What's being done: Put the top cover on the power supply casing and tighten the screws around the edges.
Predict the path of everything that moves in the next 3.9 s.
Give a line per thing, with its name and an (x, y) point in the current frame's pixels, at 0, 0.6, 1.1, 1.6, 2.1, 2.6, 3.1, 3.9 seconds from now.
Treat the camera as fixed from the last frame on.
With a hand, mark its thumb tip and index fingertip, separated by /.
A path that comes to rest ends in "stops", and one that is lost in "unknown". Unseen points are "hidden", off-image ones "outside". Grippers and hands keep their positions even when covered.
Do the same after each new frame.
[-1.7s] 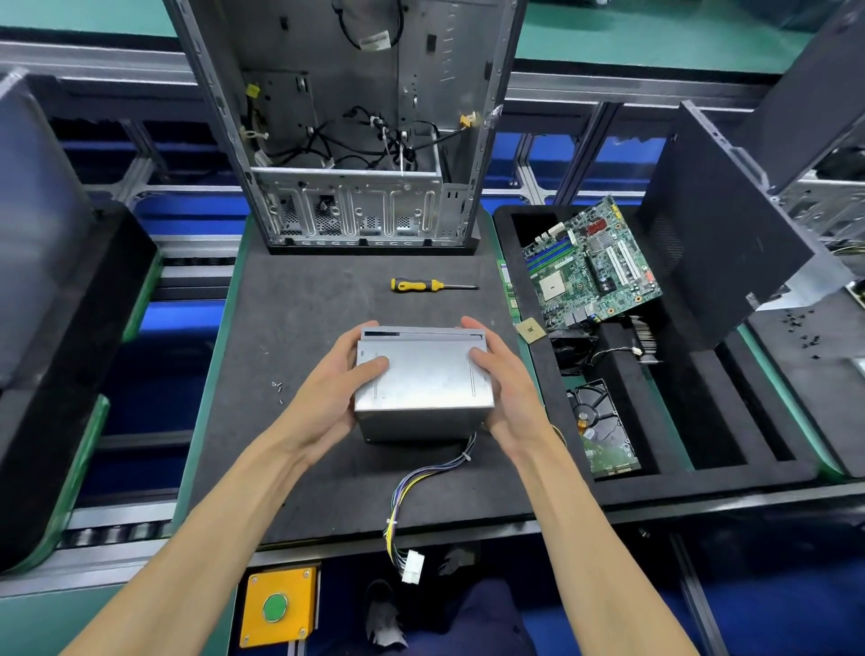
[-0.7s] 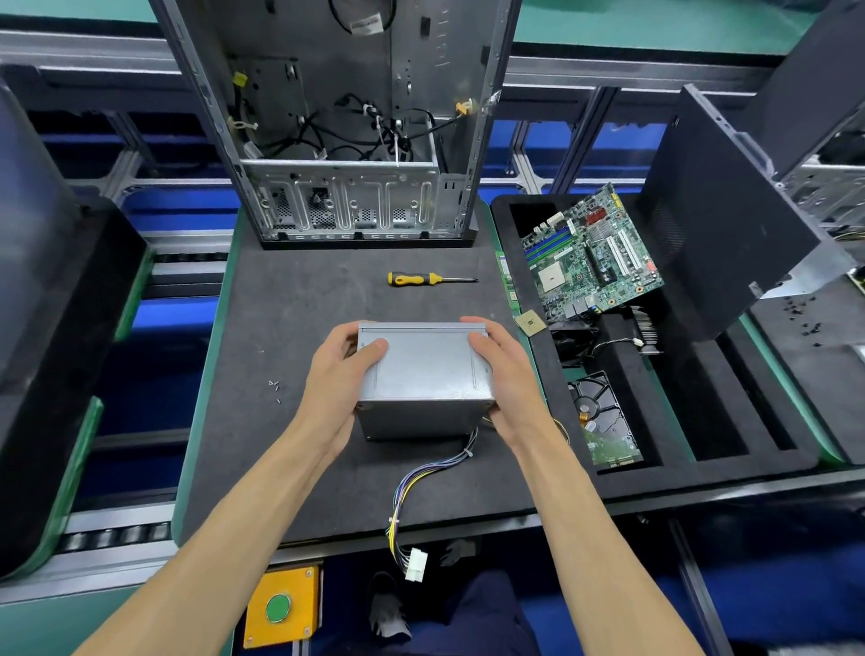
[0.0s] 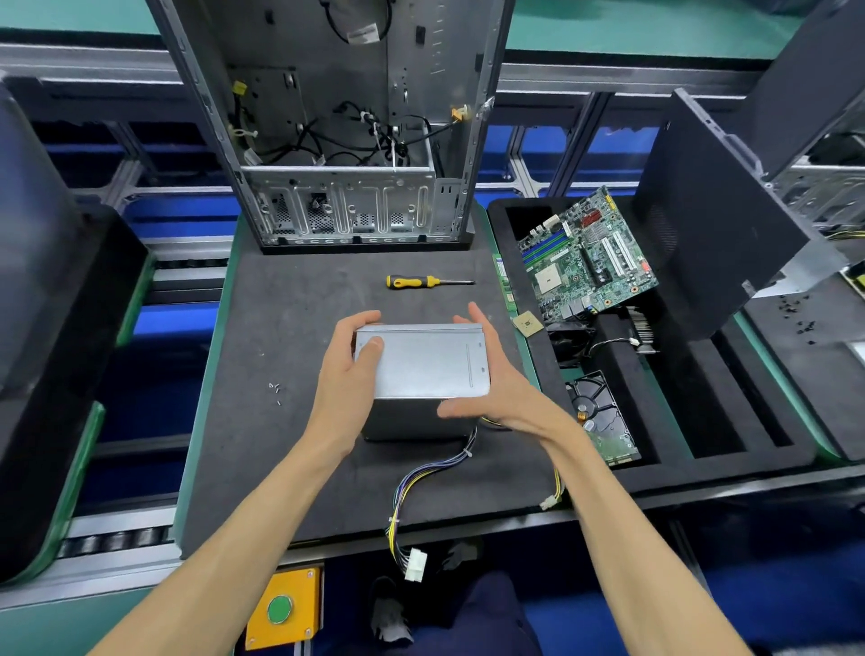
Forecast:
silver power supply with cables: (422, 379) (422, 380) (418, 371) (414, 380) (404, 381) stops
yellow and black screwdriver: (426, 281) (426, 281) (426, 281) (426, 281) (426, 281) (419, 279) (378, 229) (489, 261)
left hand: (375, 343)/(382, 316) (409, 417)/(387, 334) (403, 417)/(374, 340) (388, 395)/(387, 393) (386, 393)/(338, 435) (306, 348)/(318, 367) (240, 391)/(257, 378) (276, 395)/(280, 399)
right hand: (431, 419)/(463, 312) (447, 417)/(461, 339) (437, 391)/(459, 331) (451, 344)/(436, 376) (429, 327)/(468, 362) (409, 281)/(401, 259) (365, 204)/(362, 212) (517, 236)/(508, 242)

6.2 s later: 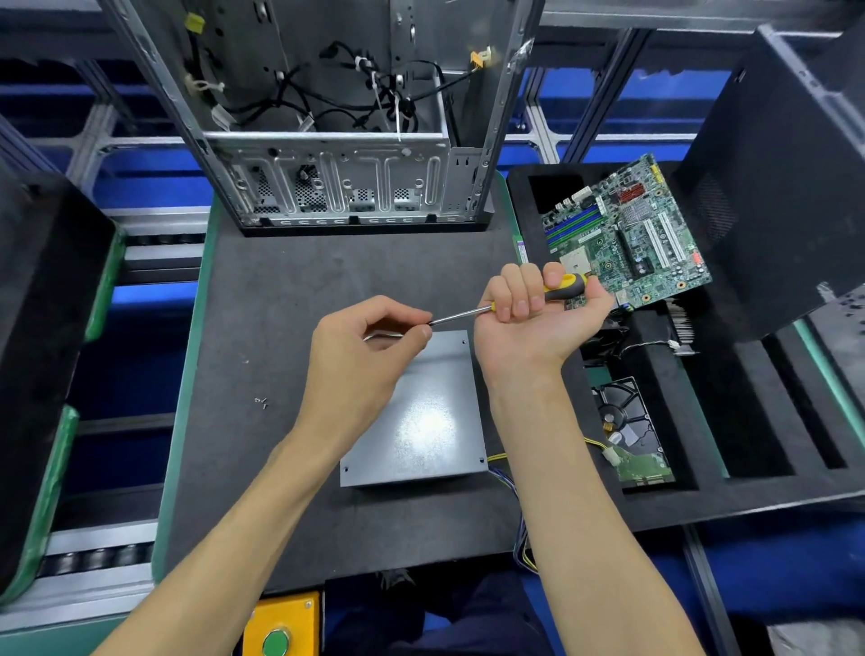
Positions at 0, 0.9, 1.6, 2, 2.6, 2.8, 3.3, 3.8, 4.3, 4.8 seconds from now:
yellow and black screwdriver: (511, 303) (501, 285) (476, 287) (465, 286) (464, 289) (468, 293) (468, 291) (464, 294) (475, 297) (486, 291)
small screw: (428, 323) (468, 336) (462, 340) stops
left hand: (424, 331)/(430, 321) (449, 384)/(434, 325) (449, 381)/(434, 323) (449, 382)/(435, 325) (289, 375)/(298, 364) (270, 407)/(265, 406) (260, 407)/(254, 409) (254, 398)/(254, 405) (313, 355)/(323, 341) (389, 353)/(387, 351)
right hand: (578, 265)/(551, 287) (521, 226)/(496, 268) (488, 228)/(449, 242) (467, 240)/(463, 238) (468, 237)/(443, 236) (455, 235)/(453, 232) (479, 239)/(438, 226) (463, 249)/(454, 245) (461, 254)/(479, 248) (494, 244)/(474, 226)

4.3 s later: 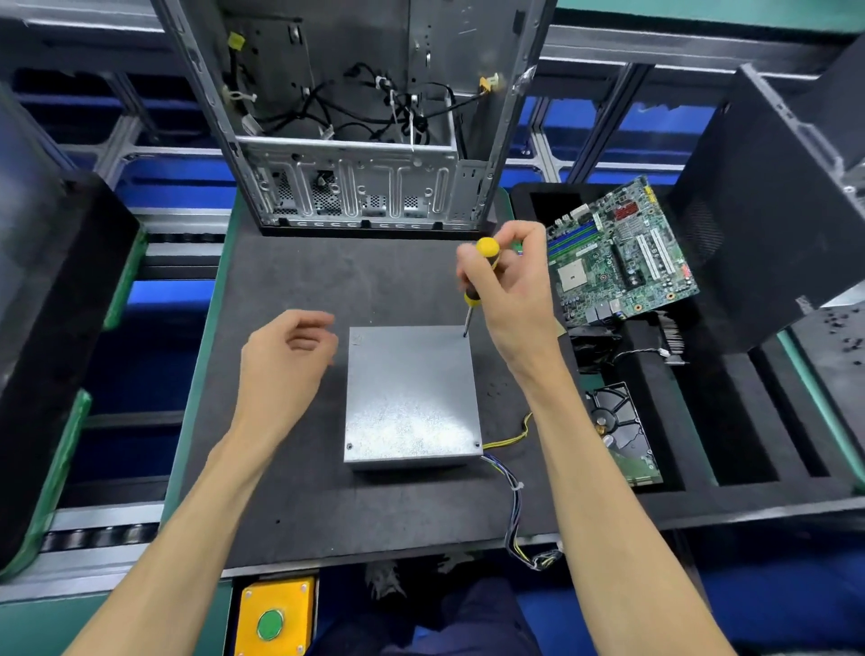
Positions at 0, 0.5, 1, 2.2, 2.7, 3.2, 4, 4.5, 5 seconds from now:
yellow and black screwdriver: (476, 287) (486, 282) (472, 282) (471, 286) (495, 278) (435, 296) (418, 294) (421, 326) (348, 391)
small screw: hidden hidden hidden hidden hidden (358, 337) (340, 329) (347, 395) (325, 466)
left hand: (324, 339)/(334, 326) (395, 339)/(393, 337) (410, 345)/(408, 343) (403, 352)/(405, 350) (372, 343)/(374, 341) (347, 347)/(355, 345) (330, 336)/(330, 315) (306, 373)/(322, 381) (348, 461)/(345, 432)
right hand: (465, 247)/(481, 242) (495, 239)/(477, 223) (468, 251)/(472, 239) (459, 250)/(482, 242) (517, 221)/(517, 226) (484, 257)/(476, 269) (470, 257)/(463, 270) (474, 256)/(447, 272) (347, 323)/(337, 367)

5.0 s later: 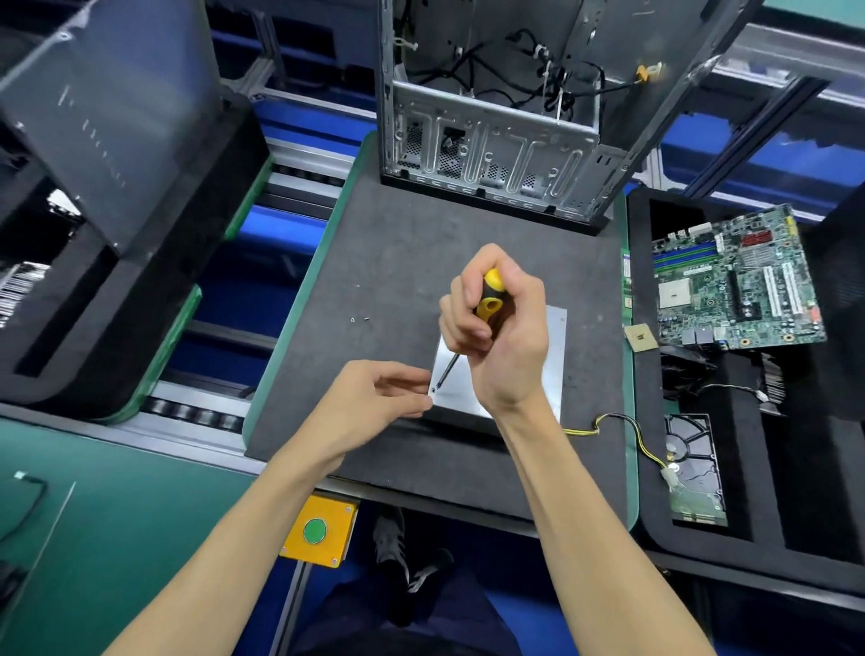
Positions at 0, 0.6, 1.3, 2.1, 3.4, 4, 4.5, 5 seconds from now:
yellow and black screwdriver: (473, 326) (444, 336) (437, 344) (458, 344) (460, 347) (466, 342) (460, 341) (452, 336)
left hand: (428, 403)/(429, 378) (429, 402)/(432, 380) (367, 325)/(368, 329) (366, 321)/(367, 332) (394, 350)/(402, 360) (386, 358)/(388, 360) (390, 364)/(391, 365) (392, 366)/(392, 365)
right hand: (488, 262)/(472, 300) (458, 279)/(415, 294) (439, 296)/(402, 295) (460, 312)/(433, 323) (431, 317)/(441, 312) (464, 310)/(425, 301) (461, 306)/(425, 302) (459, 299)/(423, 300)

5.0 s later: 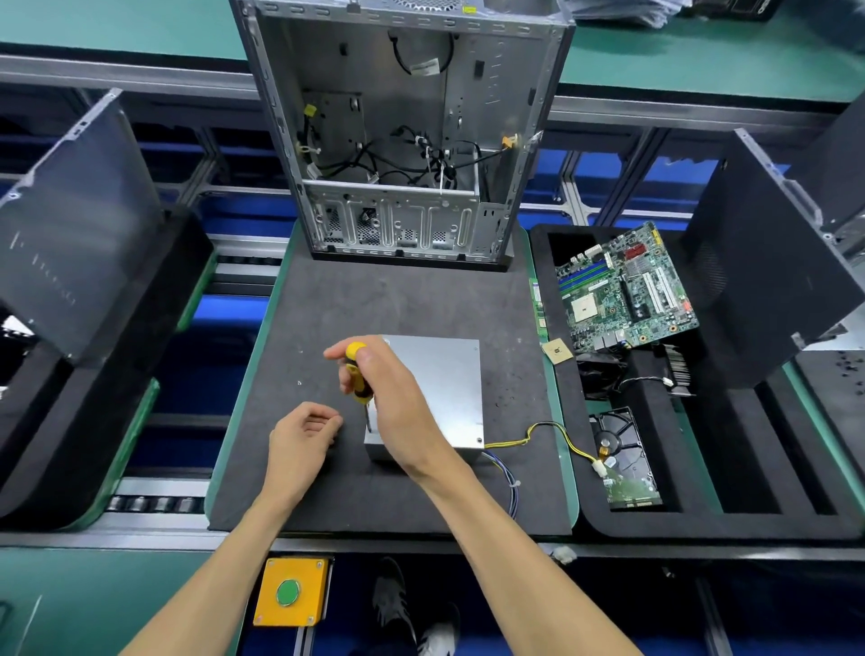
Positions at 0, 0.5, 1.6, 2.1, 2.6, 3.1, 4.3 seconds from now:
yellow and black screwdriver: (361, 381) (362, 382) (366, 390) (379, 393) (366, 391) (363, 400) (352, 406)
left hand: (338, 419)/(338, 418) (345, 434)/(354, 428) (367, 381)/(393, 370) (395, 397)/(403, 372) (407, 397)/(385, 372) (371, 399)/(380, 395) (382, 378)/(337, 390)
right hand: (360, 351)/(333, 356) (366, 349)/(338, 365) (364, 414)/(363, 423) (364, 420)/(379, 425) (364, 421)/(361, 427) (363, 421)/(355, 420) (356, 423)/(357, 424)

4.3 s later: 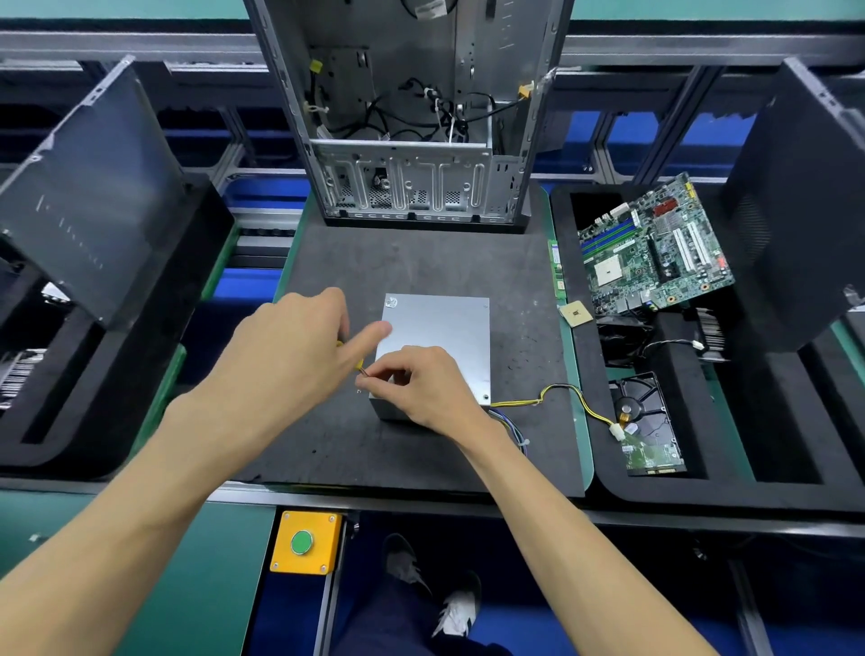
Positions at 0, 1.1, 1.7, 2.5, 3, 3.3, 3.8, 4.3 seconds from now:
yellow and black screwdriver: (353, 357) (354, 355) (448, 260) (534, 266) (537, 268) (516, 260) (489, 261) (493, 257)
left hand: (378, 324)/(333, 337) (363, 326)/(344, 336) (459, 231)/(442, 246) (476, 326)/(470, 290) (475, 326)/(470, 290) (475, 325)/(469, 288) (452, 229)/(462, 235) (518, 220)/(469, 219)
right hand: (360, 378)/(362, 379) (358, 377)/(360, 385) (466, 290)/(460, 290) (506, 292)/(488, 299) (506, 290)/(489, 299) (493, 286)/(490, 296) (478, 288)/(492, 299) (480, 285)/(475, 301)

